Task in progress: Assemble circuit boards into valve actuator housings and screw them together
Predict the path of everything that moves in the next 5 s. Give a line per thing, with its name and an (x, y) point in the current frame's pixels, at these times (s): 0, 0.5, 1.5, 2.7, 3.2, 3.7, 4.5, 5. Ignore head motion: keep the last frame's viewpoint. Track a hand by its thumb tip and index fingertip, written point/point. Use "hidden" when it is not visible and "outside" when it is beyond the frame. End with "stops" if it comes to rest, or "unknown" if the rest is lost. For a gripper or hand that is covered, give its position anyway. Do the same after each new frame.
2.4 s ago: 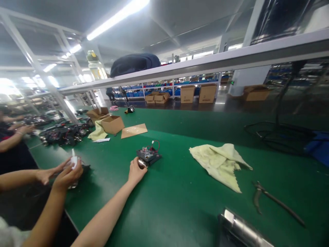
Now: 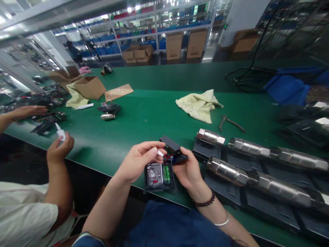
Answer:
black valve actuator with metal valve: (163, 169) (170, 160) (170, 157) (170, 156) (164, 161) (160, 164) (159, 175) (160, 174)
left hand: (160, 151)/(163, 145) (168, 167)/(171, 164) (169, 167)/(170, 157) (166, 168)/(169, 154) (164, 169)/(162, 162) (164, 169)/(152, 164) (158, 177)/(136, 163) (145, 181)/(145, 161)
right hand: (179, 147)/(173, 147) (182, 147)/(175, 148) (182, 148)/(178, 149) (182, 150)/(176, 148) (172, 164)/(167, 149) (167, 162)/(162, 149) (162, 190)/(157, 168) (164, 187)/(160, 165)

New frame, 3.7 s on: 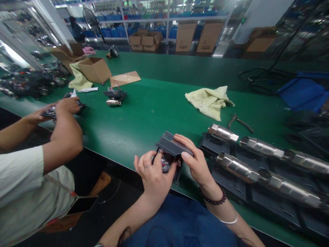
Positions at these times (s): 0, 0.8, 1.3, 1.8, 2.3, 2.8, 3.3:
black valve actuator with metal valve: (170, 153) (167, 164) (169, 162) (173, 180) (171, 186) (172, 186) (180, 170)
left hand: (173, 159)/(161, 153) (164, 166)/(143, 151) (155, 168)/(153, 150) (161, 184)/(155, 159) (164, 202)/(151, 166) (166, 205)/(157, 175) (163, 179)/(165, 170)
right hand: (181, 152)/(174, 139) (170, 178)/(169, 157) (172, 176)/(170, 155) (176, 191)/(172, 164) (171, 206)/(171, 168) (173, 208)/(171, 174) (185, 182)/(174, 166)

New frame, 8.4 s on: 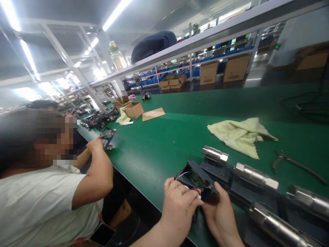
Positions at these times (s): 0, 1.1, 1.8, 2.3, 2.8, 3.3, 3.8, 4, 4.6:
left hand: (203, 197)/(202, 196) (199, 188)/(195, 189) (193, 205)/(204, 203) (200, 198)/(201, 187) (191, 193)/(196, 184) (195, 188)/(197, 184) (192, 189)/(192, 200) (192, 184)/(204, 185) (187, 181)/(190, 198)
right hand: (212, 182)/(204, 181) (217, 180)/(207, 178) (219, 180)/(208, 178) (218, 179)/(206, 176) (218, 179)/(207, 177) (219, 180)/(208, 176) (219, 180)/(208, 178) (219, 180)/(209, 176) (217, 180)/(206, 176)

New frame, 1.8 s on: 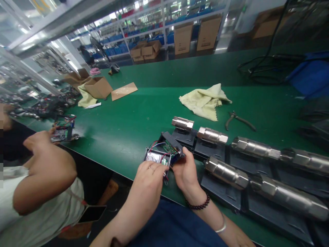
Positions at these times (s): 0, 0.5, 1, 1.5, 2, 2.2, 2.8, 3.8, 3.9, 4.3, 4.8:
left hand: (162, 174)/(171, 169) (167, 166)/(168, 157) (161, 164)/(166, 154) (164, 158)/(166, 154) (160, 161)/(160, 170) (159, 156)/(170, 155) (154, 155)/(157, 170) (168, 160)/(167, 165) (167, 163)/(170, 164) (164, 170)/(162, 157) (162, 166)/(163, 168)

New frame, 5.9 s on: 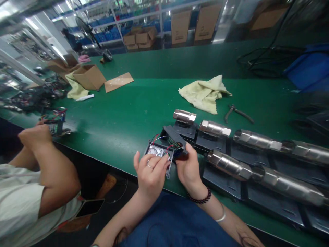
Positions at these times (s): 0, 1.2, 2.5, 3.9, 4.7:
black valve actuator with metal valve: (166, 150) (162, 151) (161, 161) (157, 167) (157, 165)
left hand: (167, 160)/(168, 158) (163, 157)/(166, 153) (152, 169)/(141, 148) (144, 165)/(146, 142) (152, 183)/(149, 145)
right hand: (187, 143)/(178, 141) (175, 148)/(165, 141) (165, 180)/(157, 156) (166, 184)/(154, 160) (169, 178)/(149, 158)

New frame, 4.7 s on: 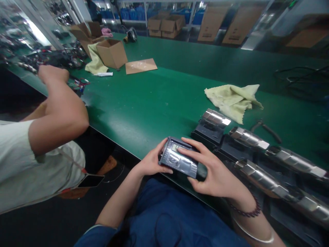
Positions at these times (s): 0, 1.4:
black valve actuator with metal valve: (180, 158) (180, 178)
left hand: (174, 175)/(169, 136) (179, 197)/(161, 159)
right hand: (193, 174)/(178, 149) (187, 191)/(194, 163)

